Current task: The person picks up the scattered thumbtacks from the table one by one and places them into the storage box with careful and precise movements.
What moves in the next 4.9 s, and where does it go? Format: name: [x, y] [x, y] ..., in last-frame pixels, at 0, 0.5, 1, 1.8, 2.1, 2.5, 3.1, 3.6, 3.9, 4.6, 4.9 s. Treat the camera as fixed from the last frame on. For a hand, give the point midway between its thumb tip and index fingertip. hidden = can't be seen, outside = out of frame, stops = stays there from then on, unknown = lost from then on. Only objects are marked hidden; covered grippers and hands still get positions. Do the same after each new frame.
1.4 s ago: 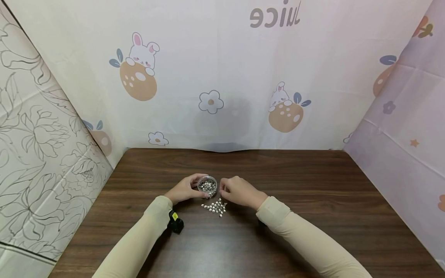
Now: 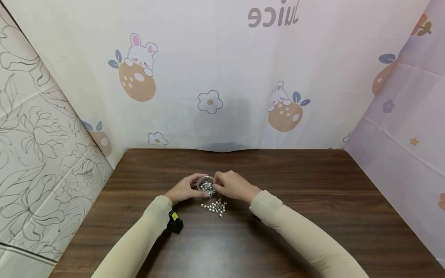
silver thumbtack: [225, 203] [225, 203] [224, 202] [225, 201] [225, 201] [224, 197] [220, 189] [214, 182] [212, 180] hidden hidden
right hand: [220, 186] [226, 196] [231, 201] [232, 202] [232, 200] [231, 198] [228, 191] [221, 184] [218, 182] [223, 188] [226, 193]

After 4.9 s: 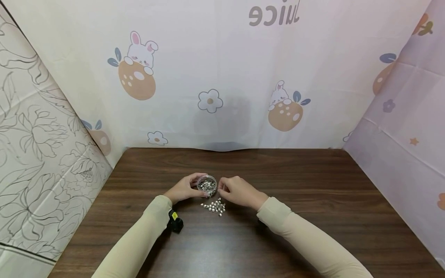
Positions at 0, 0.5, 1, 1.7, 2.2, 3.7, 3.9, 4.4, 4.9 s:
silver thumbtack: hidden hidden [223, 202] [224, 202] [224, 202] [211, 181] hidden hidden hidden
right hand: [226, 193] [230, 201] [230, 203] [232, 201] [233, 199] [218, 183] [220, 184] [226, 192] [229, 203]

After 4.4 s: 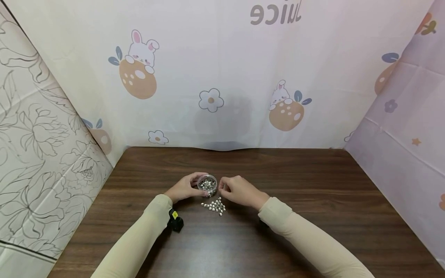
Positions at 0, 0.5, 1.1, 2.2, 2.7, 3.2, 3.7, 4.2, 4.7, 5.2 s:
silver thumbtack: hidden hidden [223, 205] [223, 202] [223, 201] [217, 188] [214, 183] [210, 181] hidden hidden
right hand: [227, 192] [229, 202] [231, 206] [231, 203] [230, 201] [224, 192] [221, 186] [216, 183] [218, 184] [224, 196]

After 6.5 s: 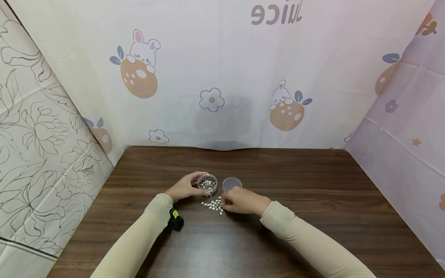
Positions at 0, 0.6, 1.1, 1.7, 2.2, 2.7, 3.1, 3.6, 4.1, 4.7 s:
silver thumbtack: [223, 206] [223, 203] [223, 203] [220, 196] [214, 182] [211, 179] hidden hidden hidden hidden
right hand: [231, 209] [230, 203] [230, 203] [228, 198] [221, 184] [218, 181] [221, 185] [225, 191] [225, 194] [226, 197]

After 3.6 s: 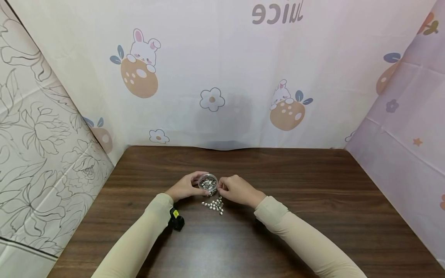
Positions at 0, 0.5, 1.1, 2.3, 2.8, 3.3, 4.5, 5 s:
silver thumbtack: hidden hidden [220, 196] [218, 187] [215, 181] [213, 180] hidden hidden
right hand: [225, 191] [226, 194] [227, 197] [225, 189] [221, 182] [219, 182] [227, 201] [229, 205]

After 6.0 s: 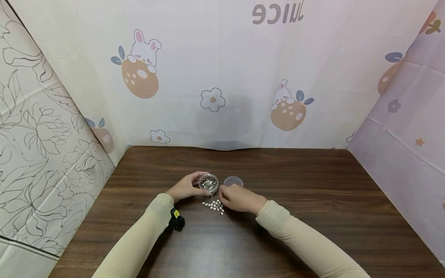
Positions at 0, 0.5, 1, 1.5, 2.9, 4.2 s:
silver thumbtack: [220, 199] [218, 192] [216, 184] [213, 181] hidden hidden
right hand: [228, 199] [225, 194] [221, 185] [219, 182] [228, 202] [228, 199]

